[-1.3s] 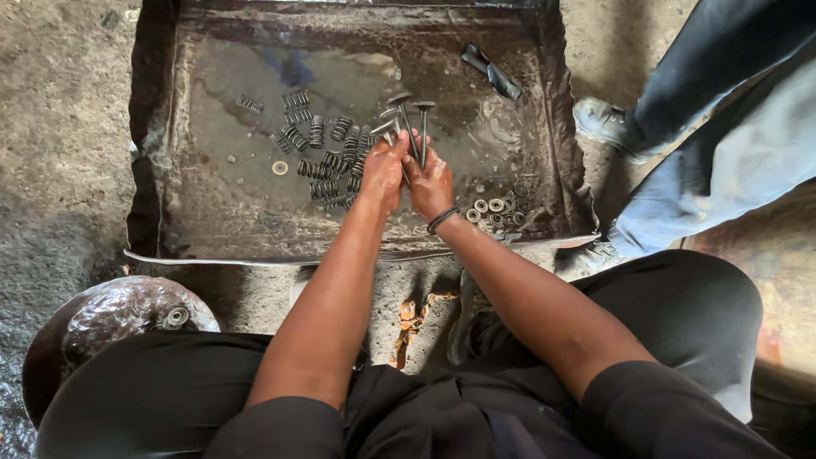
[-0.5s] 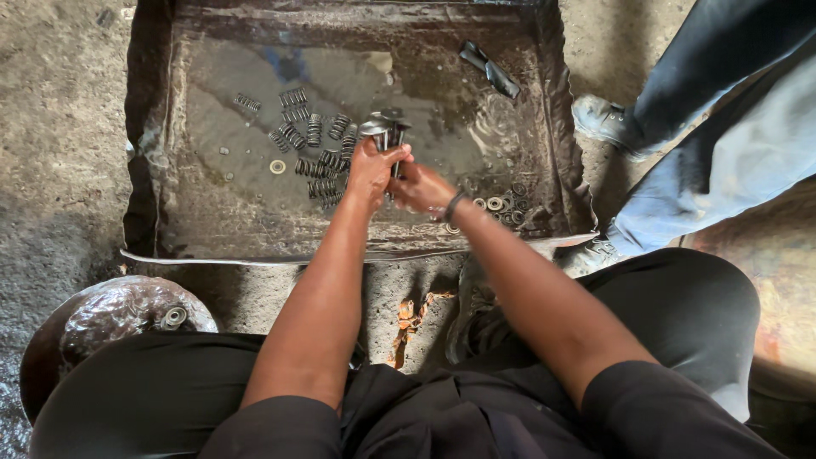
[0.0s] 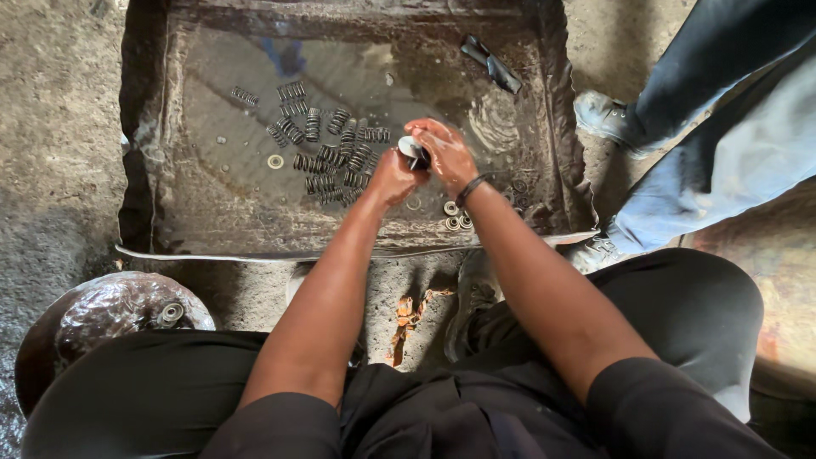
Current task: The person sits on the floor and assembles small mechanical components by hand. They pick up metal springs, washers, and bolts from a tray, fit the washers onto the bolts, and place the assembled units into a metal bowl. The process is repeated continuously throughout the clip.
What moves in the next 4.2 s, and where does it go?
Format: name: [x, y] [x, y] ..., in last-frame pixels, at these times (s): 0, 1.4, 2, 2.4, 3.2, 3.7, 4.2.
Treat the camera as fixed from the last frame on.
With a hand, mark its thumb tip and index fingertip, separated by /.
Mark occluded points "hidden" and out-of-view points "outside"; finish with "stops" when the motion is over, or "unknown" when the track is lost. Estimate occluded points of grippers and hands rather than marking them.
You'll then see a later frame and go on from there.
bunch of metal engine valves: [412, 153] hidden [134, 375] [159, 363] [138, 371] stops
left hand: [424, 175]/[427, 161] [145, 117]/[134, 117] [156, 357]/[154, 361] [148, 357]/[151, 365] [196, 345]/[153, 360] [71, 193]/[42, 197] [416, 82]/[410, 85]
right hand: [417, 132]/[409, 132] [423, 186]/[428, 194] [416, 211]/[422, 208] [424, 211]/[428, 213] [425, 220]/[433, 219] [412, 197]/[410, 203] [478, 180]/[474, 186]

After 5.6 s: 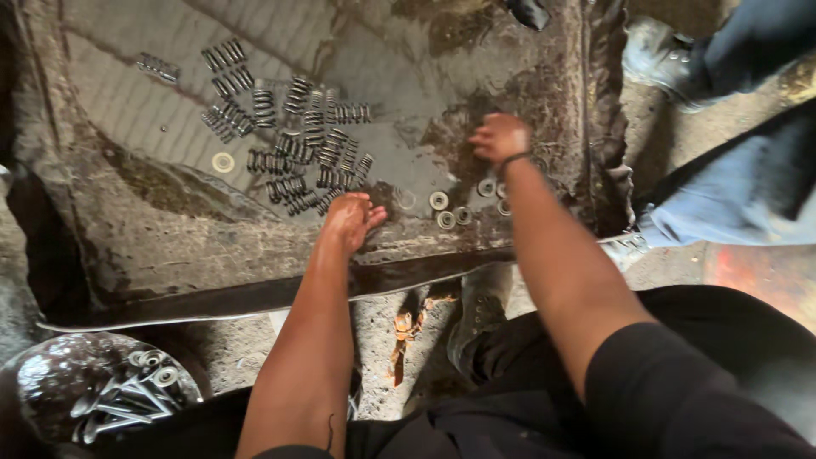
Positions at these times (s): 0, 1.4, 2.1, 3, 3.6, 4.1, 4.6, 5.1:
round metal spring retainer washer: [439, 200] hidden [369, 182] [376, 194] [362, 194] [360, 199] [372, 196] [370, 191]
left hand: [365, 202]/[364, 197] [361, 192]/[361, 194] [352, 183]/[356, 178] [351, 189]/[360, 183] [357, 194]/[362, 182] [348, 173]/[359, 191] [356, 186]/[367, 188] [369, 199]/[377, 180]
right hand: [476, 131]/[470, 132] [405, 221]/[415, 202] [356, 183]/[357, 185] [364, 183]/[362, 184] [420, 155]/[414, 154] [451, 125]/[446, 123] [359, 185]/[354, 185] [473, 124]/[464, 125]

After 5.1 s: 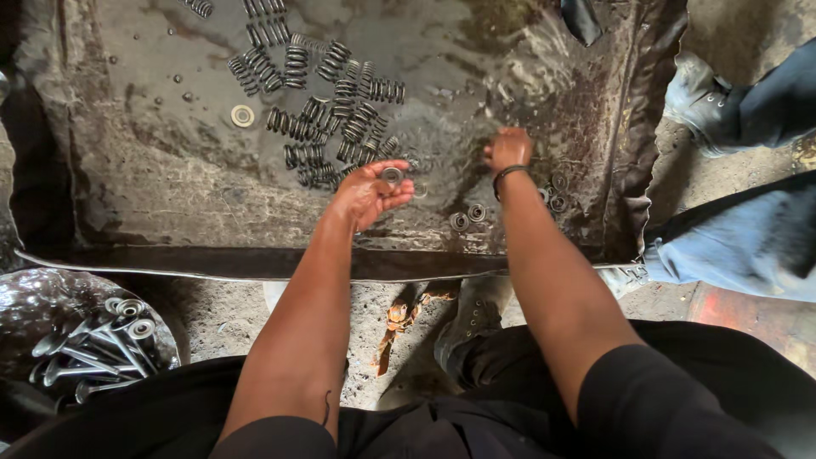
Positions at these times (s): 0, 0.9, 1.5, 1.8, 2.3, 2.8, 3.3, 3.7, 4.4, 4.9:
round metal spring retainer washer: [390, 176] [373, 185] hidden hidden hidden [371, 191] hidden hidden [369, 185] [371, 189]
round metal spring retainer washer: [477, 212] [477, 212] [450, 184] [436, 180] [392, 172] [372, 173] [372, 176] [375, 181] [370, 179] hidden
round metal spring retainer washer: [459, 221] [459, 221] [459, 221] [459, 221] [459, 221] [459, 221] [459, 221] hidden hidden [376, 187]
left hand: [394, 183]/[405, 166] [379, 156]/[379, 177] [408, 184]/[405, 186] [420, 173]/[416, 183] [386, 155]/[392, 172] [369, 155]/[377, 169] [374, 159]/[379, 171] [374, 167]/[380, 165] [375, 159]/[380, 169] [397, 168]/[393, 170]
right hand: [501, 131]/[492, 130] [437, 173]/[451, 165] [446, 181]/[446, 184] [434, 153]/[429, 170] [402, 172]/[404, 168] [497, 128]/[486, 133] [468, 107]/[463, 113] [411, 159]/[402, 169] [419, 198]/[432, 188] [392, 152]/[398, 168]

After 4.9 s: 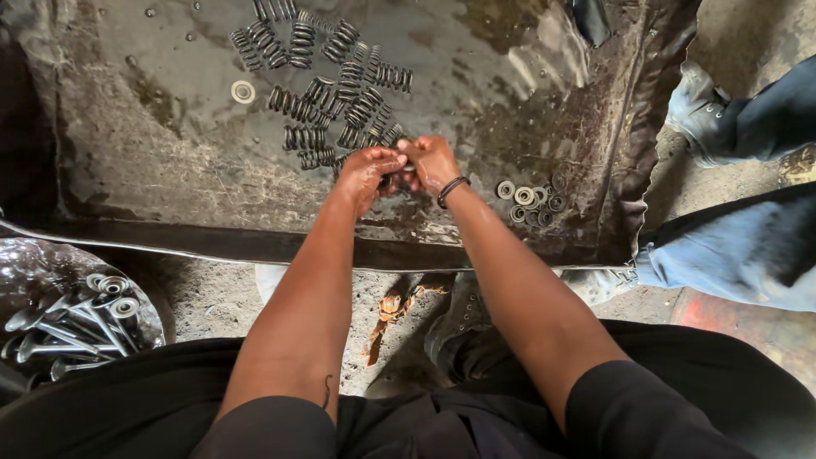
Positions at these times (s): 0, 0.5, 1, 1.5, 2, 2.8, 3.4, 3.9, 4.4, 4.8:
round metal spring retainer washer: [376, 178] [377, 182] hidden hidden hidden hidden hidden hidden hidden [419, 152]
left hand: [403, 157]/[399, 160] [388, 161]/[388, 155] [387, 163]/[386, 159] [374, 148]/[374, 159] [462, 109]/[467, 93] [463, 56]/[477, 29] [487, 86]/[490, 96] [515, 99]/[526, 83] [431, 78]/[464, 69] [425, 116]/[434, 122]
right hand: [399, 142]/[404, 158] [516, 122]/[504, 126] [485, 105]/[478, 104] [390, 135]/[388, 152] [464, 88]/[454, 77] [474, 104]/[472, 67] [503, 112]/[491, 84] [528, 85]/[510, 64] [468, 94]/[461, 82] [490, 96]/[472, 115]

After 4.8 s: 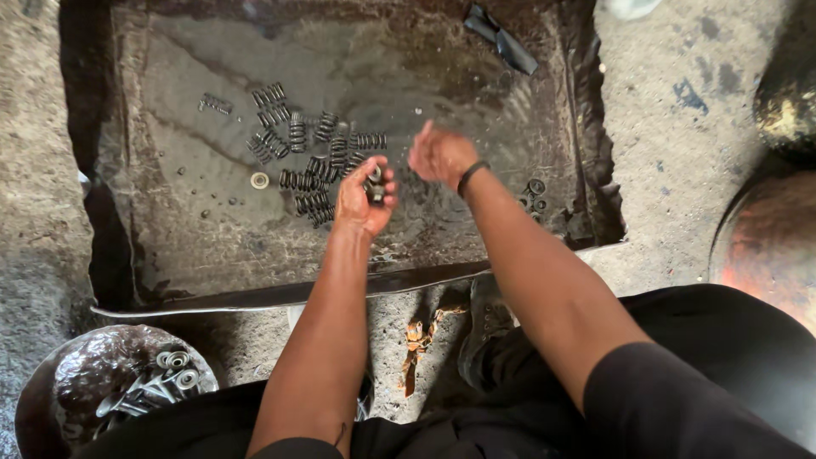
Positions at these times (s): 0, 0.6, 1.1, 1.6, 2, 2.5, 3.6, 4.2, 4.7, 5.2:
round metal spring retainer washer: [375, 193] [352, 228] [346, 229] hidden hidden hidden [443, 179] [417, 183] [408, 177] [398, 171]
round metal spring retainer washer: [375, 175] [353, 214] hidden hidden hidden hidden [456, 166] [424, 160] [418, 167] [413, 174]
round metal spring retainer washer: hidden hidden [334, 215] hidden hidden hidden [435, 160] [427, 176] [422, 188] [402, 188]
left hand: [371, 160]/[381, 164] [348, 202]/[358, 196] [329, 197]/[343, 210] [339, 203]/[345, 204] [373, 156]/[389, 150] [379, 114]/[419, 122] [389, 144]/[407, 152] [384, 145]/[403, 150] [385, 144]/[417, 150] [389, 146]/[406, 156]
right hand: [427, 130]/[419, 150] [458, 155]/[453, 162] [426, 133]/[417, 130] [368, 177]/[359, 192] [376, 150]/[374, 146] [412, 127]/[403, 112] [465, 122]/[422, 136] [441, 114]/[412, 140] [416, 139]/[413, 139] [416, 142]/[416, 143]

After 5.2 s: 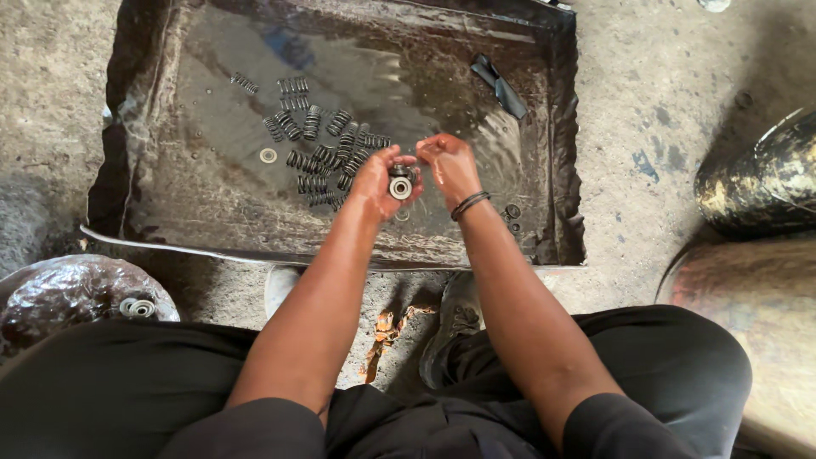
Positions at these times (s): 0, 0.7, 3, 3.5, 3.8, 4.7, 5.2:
right hand: [421, 145]/[420, 147] [419, 153]/[418, 158] [414, 216]/[423, 223] [411, 228]/[418, 232] [406, 230]/[412, 233] [415, 224]/[421, 230] [470, 213]/[470, 216]

